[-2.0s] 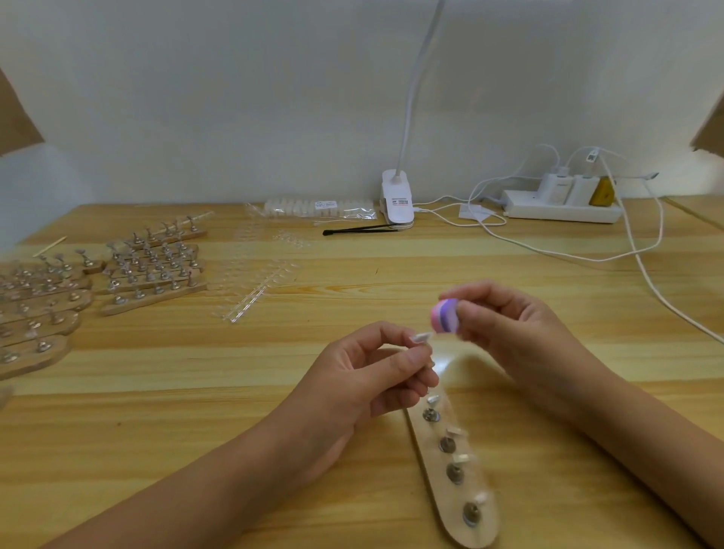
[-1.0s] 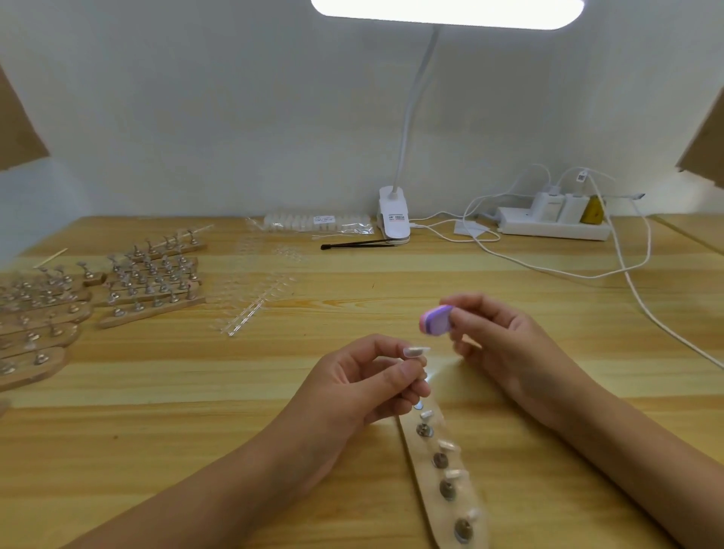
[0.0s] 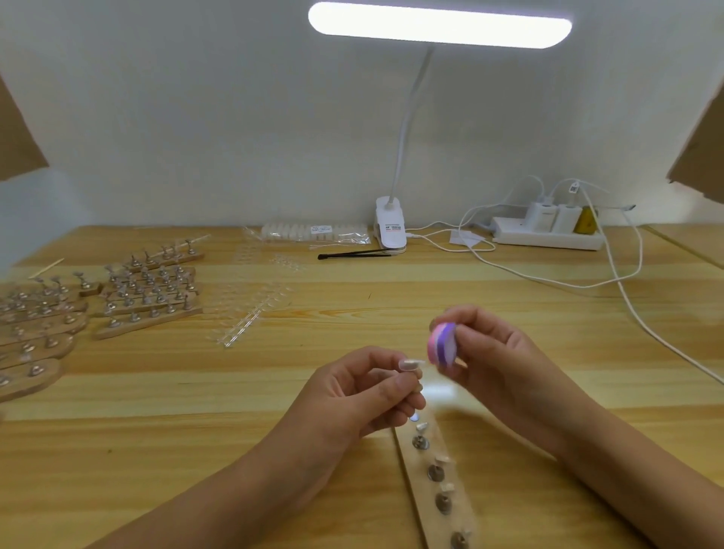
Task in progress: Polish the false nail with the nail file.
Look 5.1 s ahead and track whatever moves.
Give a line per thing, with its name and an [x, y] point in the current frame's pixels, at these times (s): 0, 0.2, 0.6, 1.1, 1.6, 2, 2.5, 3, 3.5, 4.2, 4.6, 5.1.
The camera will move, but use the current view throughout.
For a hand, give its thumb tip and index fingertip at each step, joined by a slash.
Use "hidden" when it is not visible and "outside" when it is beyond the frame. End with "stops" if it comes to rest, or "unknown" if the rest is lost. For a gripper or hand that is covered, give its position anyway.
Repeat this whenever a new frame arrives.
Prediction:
pink and purple nail buffer: [442, 344] [439, 340] [422, 343] [428, 356] [430, 328] [427, 352] [430, 350] [438, 347] [449, 329] [419, 368] [433, 339] [425, 347]
false nail on metal stand: [411, 368] [409, 368] [410, 366] [401, 356] [407, 359] [408, 363] [408, 362] [407, 365] [402, 362] stops
left hand: [420, 382]/[421, 376] [417, 381]/[419, 374] [419, 380]/[420, 371] [413, 372]/[410, 362] [418, 378]/[408, 373] [422, 383]/[409, 378] [417, 380]/[420, 367] [414, 382]/[413, 379] [405, 374]/[401, 372] [412, 379]/[401, 378] [410, 379]/[402, 378] [407, 376]/[402, 377]
right hand: [443, 339]/[433, 328] [449, 334]/[435, 327] [430, 339]/[424, 331] [445, 346]/[419, 332] [439, 330]/[431, 317] [434, 343]/[422, 331] [444, 335]/[422, 317] [454, 338]/[434, 326] [461, 329]/[458, 316] [443, 352]/[424, 344] [453, 333]/[440, 323] [443, 342]/[426, 331]

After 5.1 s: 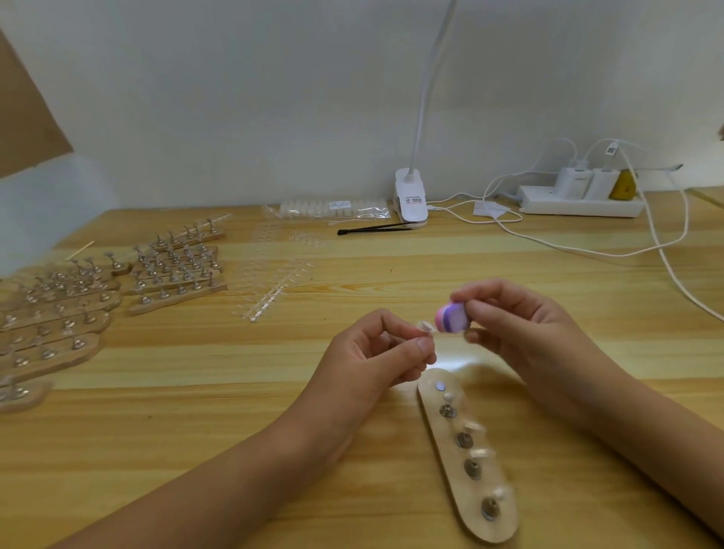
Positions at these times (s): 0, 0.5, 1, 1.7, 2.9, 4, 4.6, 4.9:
pink and purple nail buffer: [452, 317] [446, 330] [466, 300] [470, 299] [481, 290] [452, 325] [457, 330] [457, 341]
false nail on metal stand: [427, 331] [424, 325] [419, 328] [443, 373] [451, 365] stops
false nail on metal stand: [448, 408] [448, 408] [448, 408] [448, 408] [428, 325] [432, 331] [438, 337] [441, 339]
left hand: [434, 346]/[429, 346] [438, 342]/[426, 343] [430, 336]/[426, 331] [455, 382]/[444, 371] [425, 339]/[432, 328] [437, 340]/[440, 343] [435, 348]/[446, 344] [439, 351]/[449, 351]
right hand: [472, 311]/[453, 300] [468, 320]/[454, 309] [486, 298]/[471, 288] [488, 295]/[472, 287] [491, 283]/[470, 273] [472, 321]/[446, 297] [474, 322]/[446, 300] [471, 332]/[443, 313]

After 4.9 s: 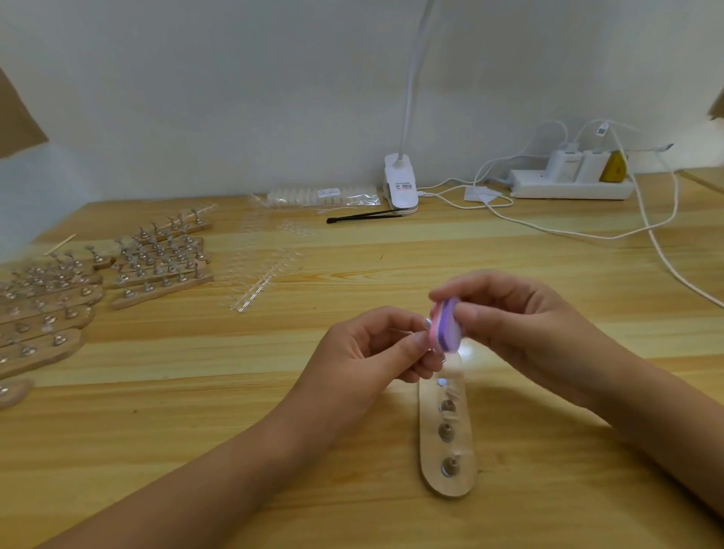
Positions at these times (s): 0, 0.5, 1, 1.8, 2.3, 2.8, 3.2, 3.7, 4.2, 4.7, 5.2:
pink and purple nail buffer: [446, 326] [462, 297] [458, 287] [464, 267] [477, 256] [469, 270] [479, 277] [460, 291] [466, 290] [452, 296] [444, 324]
false nail on metal stand: [429, 324] [431, 325] [426, 330] [428, 328] [422, 316] [417, 310] [420, 312] [414, 309] [427, 319] [423, 326] [422, 327]
left hand: [427, 336]/[438, 336] [429, 337]/[431, 340] [434, 335]/[431, 345] [429, 330]/[447, 335] [429, 327]/[436, 321] [425, 324]/[424, 320] [426, 326]/[432, 324] [424, 319]/[423, 320] [432, 332]/[426, 338] [428, 331]/[430, 334] [430, 335]/[446, 337]
right hand: [459, 316]/[431, 298] [477, 284]/[457, 269] [467, 277]/[452, 266] [483, 273]/[482, 265] [481, 279]/[462, 244] [473, 271]/[448, 275] [472, 276]/[442, 256] [451, 295]/[431, 276] [454, 302]/[453, 274] [452, 311]/[442, 282] [444, 326]/[432, 300]

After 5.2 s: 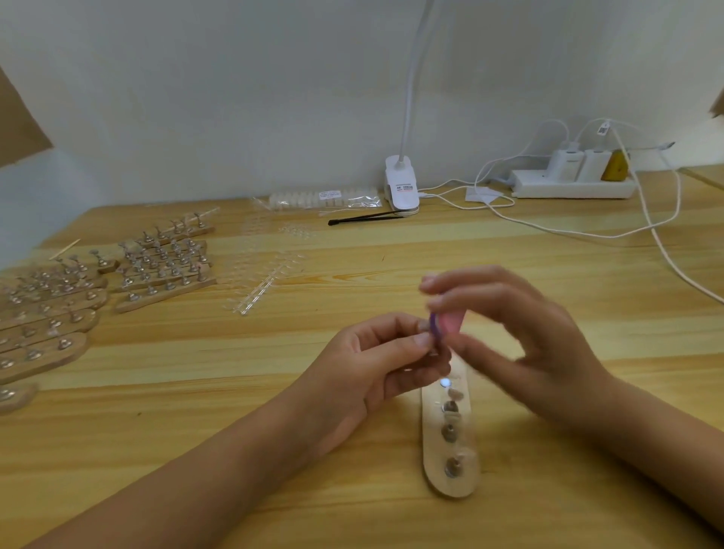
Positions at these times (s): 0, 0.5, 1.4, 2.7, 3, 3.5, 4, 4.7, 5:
pink and purple nail buffer: [446, 325] [448, 336] [495, 259] [452, 323] [448, 315] [441, 327] [440, 344] [457, 309] [462, 298]
false nail on metal stand: [424, 328] [425, 326] [428, 321] [433, 332] [433, 330] [418, 311] [420, 318] [427, 324] [429, 325]
left hand: [432, 335]/[447, 338] [436, 342]/[449, 345] [431, 334]/[431, 331] [437, 351]/[427, 354] [436, 348]/[427, 352] [417, 320]/[426, 312] [418, 326]/[438, 328] [424, 330]/[442, 335] [423, 330]/[441, 336]
right hand: [446, 326]/[433, 301] [448, 328]/[432, 303] [482, 276]/[485, 234] [454, 340]/[445, 293] [456, 330]/[440, 287] [445, 340]/[427, 293] [440, 356]/[428, 311] [449, 330]/[447, 291] [459, 317]/[454, 280]

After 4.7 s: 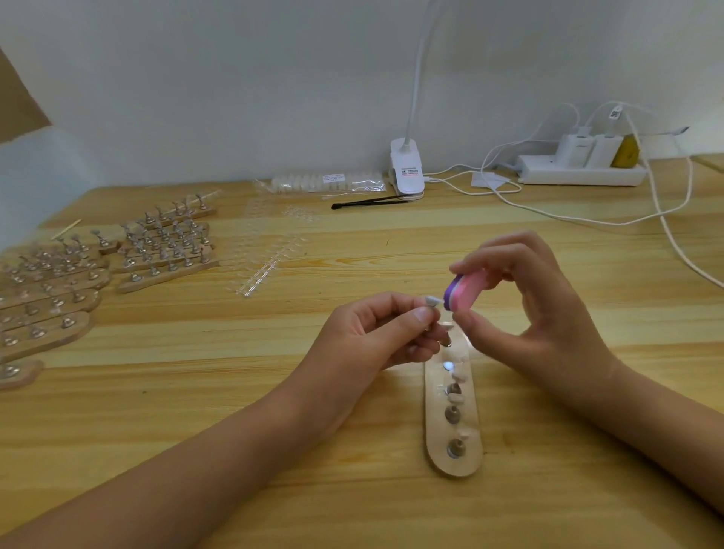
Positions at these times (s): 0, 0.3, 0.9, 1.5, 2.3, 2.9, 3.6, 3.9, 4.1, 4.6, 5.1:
pink and purple nail buffer: [464, 291] [469, 279] [454, 305] [483, 253] [478, 257] [478, 258] [447, 301] [451, 297] [447, 315] stops
false nail on metal stand: [433, 304] [435, 305] [432, 302] [442, 337] [452, 358] stops
false nail on metal stand: [455, 387] [455, 387] [455, 387] [455, 387] [455, 387] [431, 306] stops
left hand: [429, 311]/[447, 317] [429, 312]/[447, 317] [432, 311]/[445, 311] [440, 341]/[443, 341] [443, 377]/[452, 369] [442, 323]/[439, 320] [431, 316]/[435, 320] [432, 319]/[436, 325] [431, 311]/[445, 317] [429, 319]/[432, 327] [431, 313]/[430, 330]
right hand: [455, 312]/[454, 272] [465, 299]/[461, 261] [449, 314]/[440, 279] [479, 261]/[471, 241] [476, 265]/[466, 244] [475, 263]/[462, 246] [452, 316]/[436, 278] [454, 312]/[440, 275] [450, 327]/[433, 286] stops

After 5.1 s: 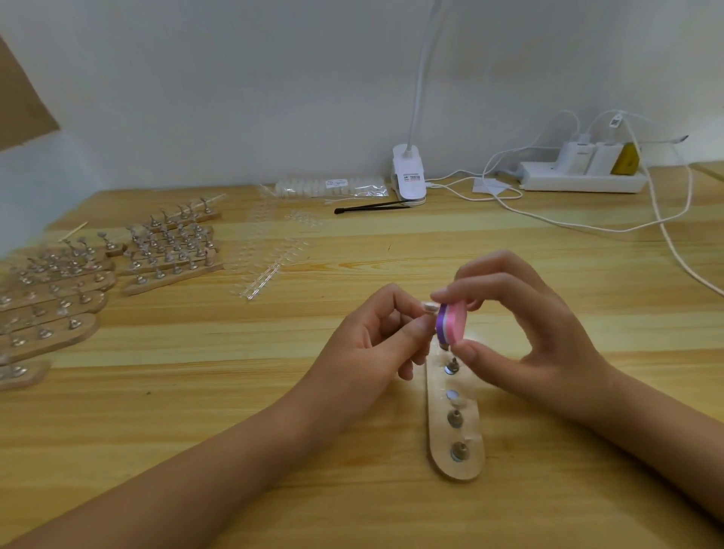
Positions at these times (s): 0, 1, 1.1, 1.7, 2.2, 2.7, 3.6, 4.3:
pink and purple nail buffer: [451, 323] [453, 324] [450, 315] [458, 308] [460, 304] [464, 292] [457, 308] [452, 315]
left hand: [432, 317]/[431, 334] [431, 321]/[440, 329] [431, 321]/[440, 329] [434, 326]/[438, 327] [442, 325]/[434, 329] [440, 331]/[449, 327] [442, 331]/[442, 322] [440, 325]/[438, 323]
right hand: [450, 329]/[437, 291] [454, 332]/[436, 292] [452, 327]/[437, 288] [454, 332]/[453, 287] [455, 328]/[458, 283] [464, 318]/[469, 265] [456, 329]/[446, 273] [451, 332]/[438, 276]

